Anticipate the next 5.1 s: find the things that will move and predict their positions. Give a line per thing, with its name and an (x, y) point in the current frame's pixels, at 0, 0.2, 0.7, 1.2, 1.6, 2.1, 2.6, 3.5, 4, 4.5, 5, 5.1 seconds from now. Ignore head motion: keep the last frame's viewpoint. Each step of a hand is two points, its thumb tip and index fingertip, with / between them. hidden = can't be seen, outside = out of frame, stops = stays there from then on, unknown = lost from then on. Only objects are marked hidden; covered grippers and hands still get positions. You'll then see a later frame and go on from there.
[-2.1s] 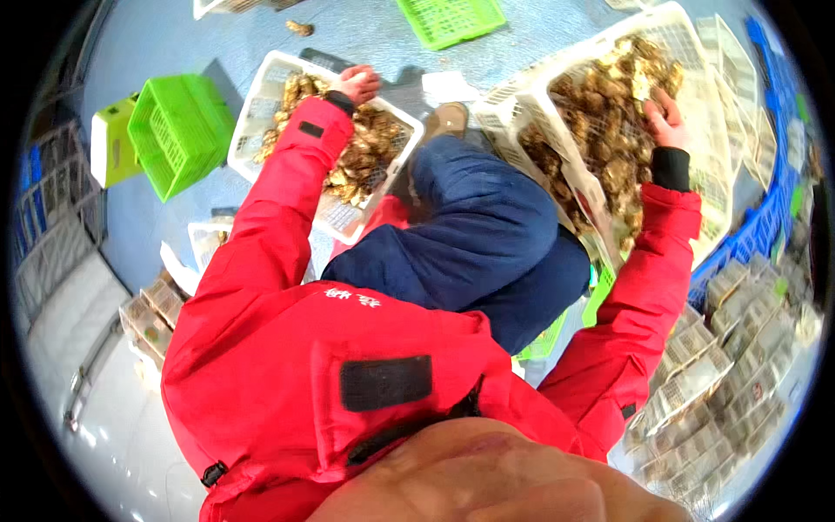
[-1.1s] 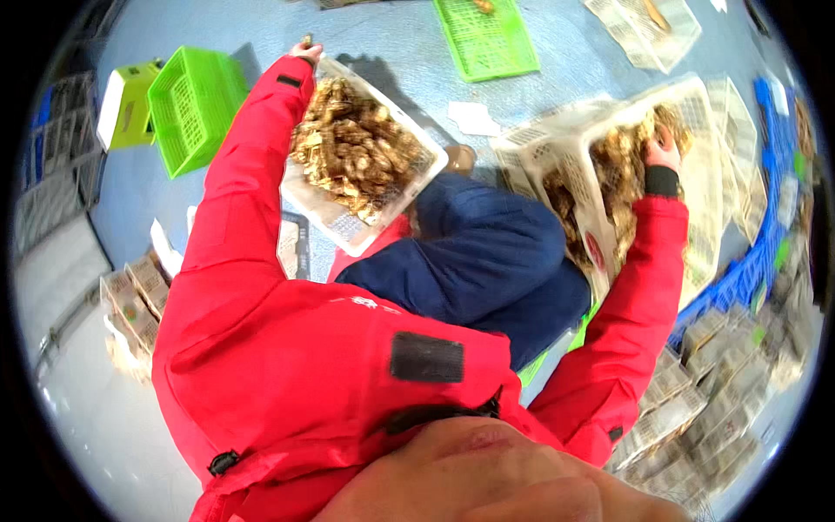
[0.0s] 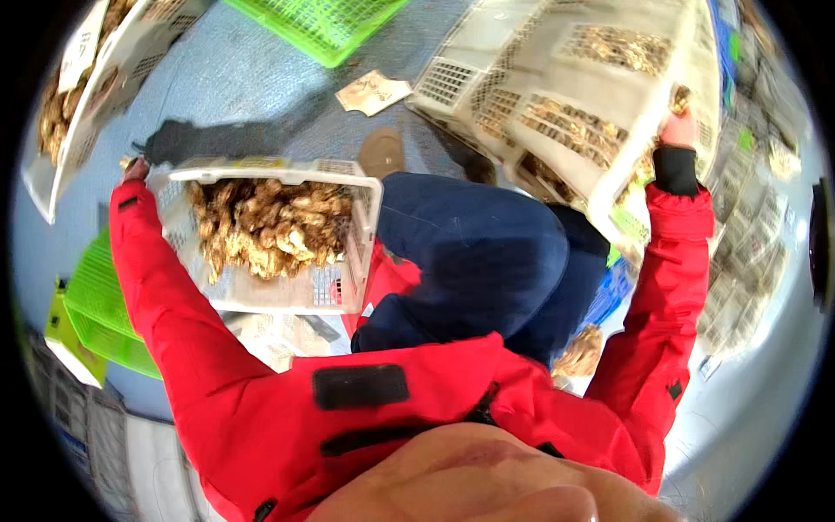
small slender mushroom: (128, 162) (111, 148) hidden hidden hidden hidden hidden hidden hidden hidden hidden hidden
brown-capped mushroom: (680, 99) (685, 154) (330, 290) hidden hidden hidden hidden hidden hidden hidden hidden hidden
thick pale mushroom: hidden hidden hidden (601, 23) (560, 286) (263, 256) hidden hidden hidden hidden hidden hidden
long brown-capped mushroom: hidden hidden hidden hidden hidden hidden hidden (702, 116) (599, 315) (336, 236) hidden hidden
left hand: (137, 153)/(139, 155) (122, 149)/(124, 144) (243, 274)/(279, 234) (314, 267)/(327, 224) (577, 262)/(593, 214) (266, 251)/(253, 237) (561, 270)/(556, 255) (396, 236)/(404, 209) (591, 336)/(620, 290) (316, 237)/(328, 215) (335, 223)/(346, 191) (432, 228)/(438, 193)
right hand: (656, 87)/(653, 72) (677, 165)/(676, 146) (359, 310)/(340, 249) (622, 36)/(630, 21) (635, 159)/(636, 126) (598, 11)/(594, 7) (603, 270)/(605, 273) (715, 158)/(715, 120) (632, 292)/(646, 268) (586, 270)/(577, 258) (638, 119)/(642, 102) (635, 115)/(638, 97)

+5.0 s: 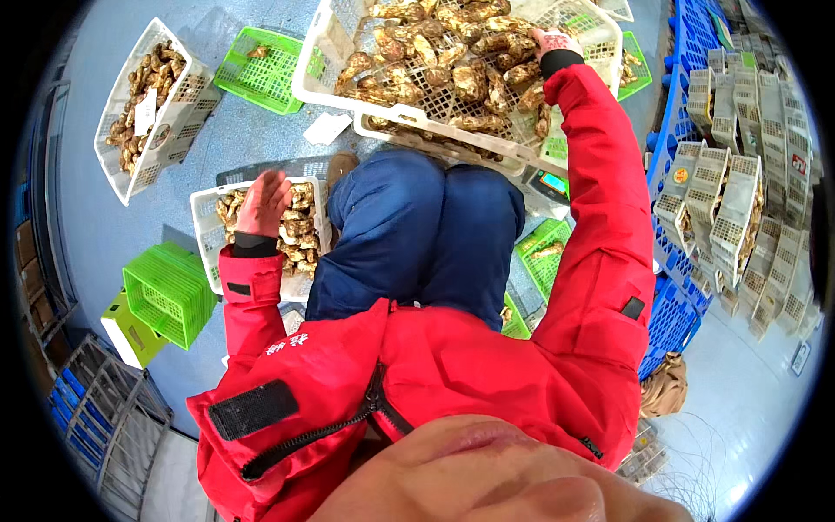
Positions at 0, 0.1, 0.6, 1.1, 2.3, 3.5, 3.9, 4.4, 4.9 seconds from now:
stubby tan mushroom: (509, 25) (506, 24) (438, 62) (332, 100) hidden hidden hidden hidden hidden
round-capped mushroom: hidden hidden hidden hidden hidden (456, 14) (320, 94) (248, 163) (257, 195)
left hand: (254, 183)/(271, 172) (270, 157)/(290, 146) (362, 121)/(381, 87) (299, 83)/(323, 68) (398, 87)/(381, 57) (320, 99)/(324, 82) (290, 75)/(329, 60) (240, 155)/(248, 142) (250, 200)/(261, 195)
right hand: (539, 48)/(532, 31) (535, 47)/(529, 30) (457, 88)/(450, 70) (500, 51)/(507, 34) (411, 73)/(424, 19) (453, 31)/(459, 3) (381, 9)/outside (415, 31)/outside (532, 21)/(535, 8)

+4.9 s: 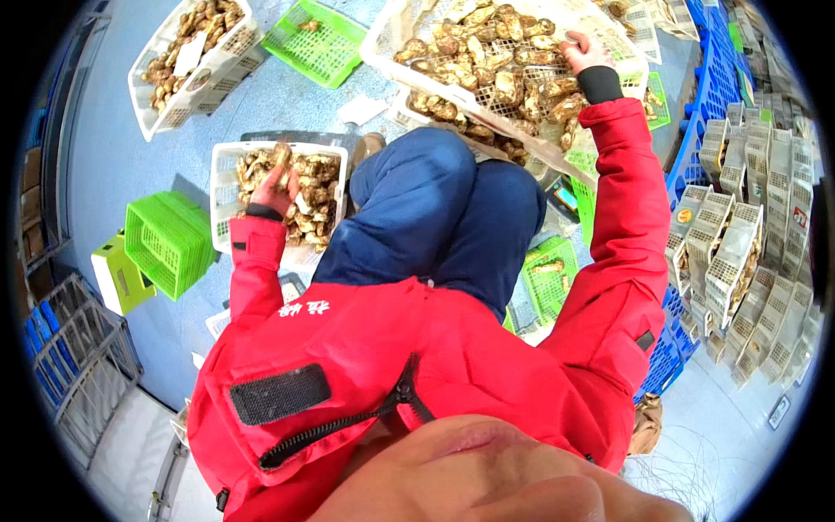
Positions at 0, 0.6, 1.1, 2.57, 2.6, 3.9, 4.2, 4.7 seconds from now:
large brown-capped mushroom: hidden hidden hidden (526, 47) (539, 48) (376, 75) (355, 86) (285, 150)
left hand: (273, 163)/(284, 161) (288, 155)/(297, 154) (319, 143)/(326, 144) (325, 132)/(333, 127) (325, 131)/(333, 126) (377, 100)/(397, 68) (352, 111)/(379, 82) (285, 151)/(292, 141)
right hand: (565, 43)/(569, 33) (502, 66)/(498, 58) (459, 89)/(455, 66) (533, 54)/(527, 43) (540, 50)/(535, 41) (435, 92)/(433, 78) (388, 126)/(399, 88) (513, 117)/(513, 103)

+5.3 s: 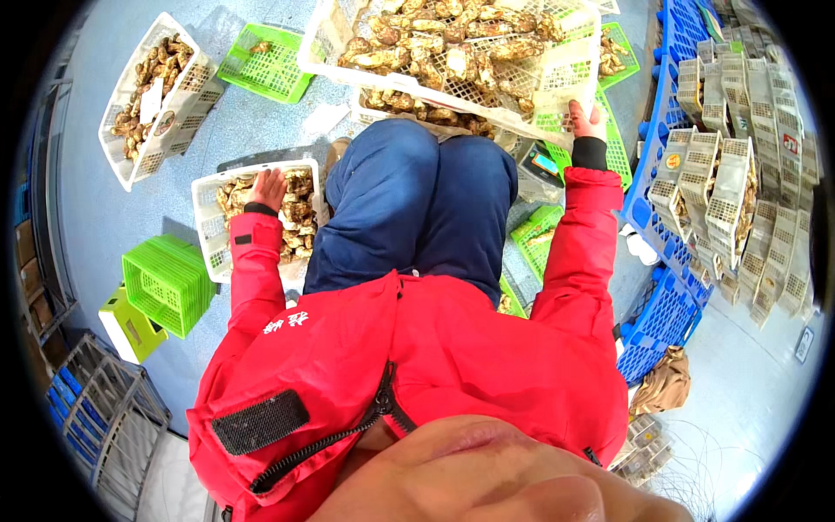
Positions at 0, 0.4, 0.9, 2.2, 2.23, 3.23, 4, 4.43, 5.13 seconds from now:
large white plastic basket: (453, 50) (444, 53) (346, 67) (172, 231) (167, 231) outside (301, 40) stops
left hand: (256, 174)/(269, 168) (302, 78)/(306, 71) (288, 163)/(280, 154) (318, 157)/(334, 150) (317, 158)/(332, 151) (280, 208)/(268, 195) (257, 201)/(249, 191) (243, 184)/(225, 180) (309, 206)/(307, 200)
right hand: (571, 102)/(573, 100) (579, 108)/(582, 99) (560, 54)/(565, 32) (208, 407)/(190, 407) (206, 409)/(188, 410) outside (377, 27)/(369, 17) (392, 50)/(388, 46) (418, 46)/(410, 42)

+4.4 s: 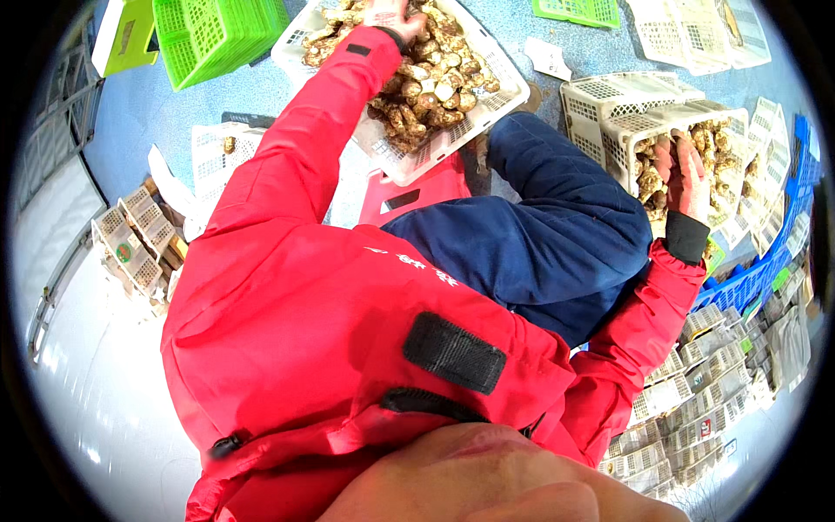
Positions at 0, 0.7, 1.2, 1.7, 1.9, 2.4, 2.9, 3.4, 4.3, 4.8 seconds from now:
curved mushroom: hidden hidden hidden hidden (478, 79) (564, 81) (678, 265) (629, 269) (624, 305) (622, 302)
left hand: (415, 11)/outside (450, 102)/(453, 94) (452, 82)/(455, 62) (465, 86)/(471, 72) (467, 83)/(463, 73) (521, 100)/(541, 103) (472, 68)/(492, 77) (465, 96)/(463, 90) (432, 78)/(437, 84) (426, 82)/(431, 85)
right hand: (684, 153)/(677, 136) (685, 163)/(680, 146) (685, 156)/(675, 141) (685, 155)/(672, 139) (685, 154)/(673, 139) (592, 123)/(580, 98) (686, 279)/(690, 269) (624, 276)/(628, 280) (621, 314)/(621, 310) (620, 302)/(622, 304)

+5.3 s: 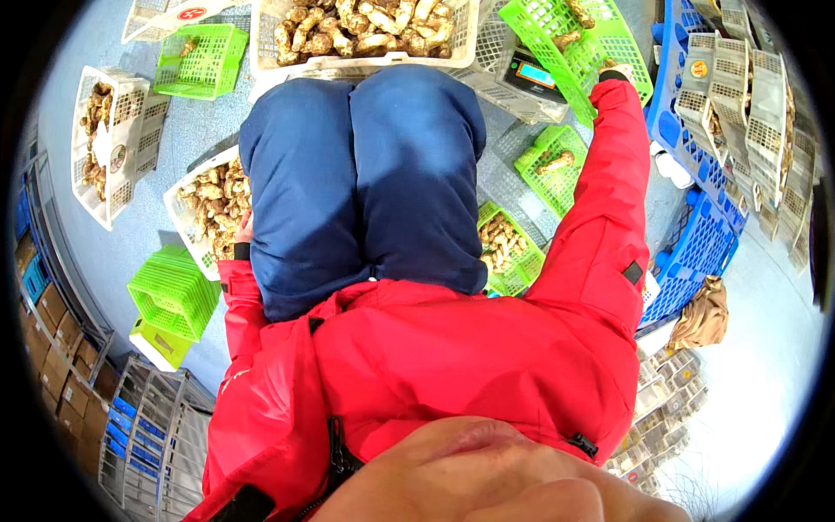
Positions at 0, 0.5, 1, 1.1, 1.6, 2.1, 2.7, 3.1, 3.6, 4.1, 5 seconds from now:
curved mushroom: (609, 65) (593, 63) (583, 51) (583, 51) (590, 53) (192, 200) hidden hidden hidden hidden hidden
left hand: (246, 209)/(253, 202) (256, 216)/(258, 207) (236, 198)/(249, 187) (238, 200)/(251, 190) (246, 200)/(251, 192) (192, 230)/(201, 168) (196, 237)/(206, 212) (186, 159)/(186, 105) (280, 36)/(329, 5) (222, 21)/outside (251, 16)/outside
right hand: (603, 64)/(621, 71) (591, 76)/(593, 61) (621, 60)/(620, 58) (613, 62)/(614, 60) (582, 50)/(597, 51) (207, 205)/(181, 160) (196, 177)/(186, 152) (206, 57)/(191, 79) outside outside outside

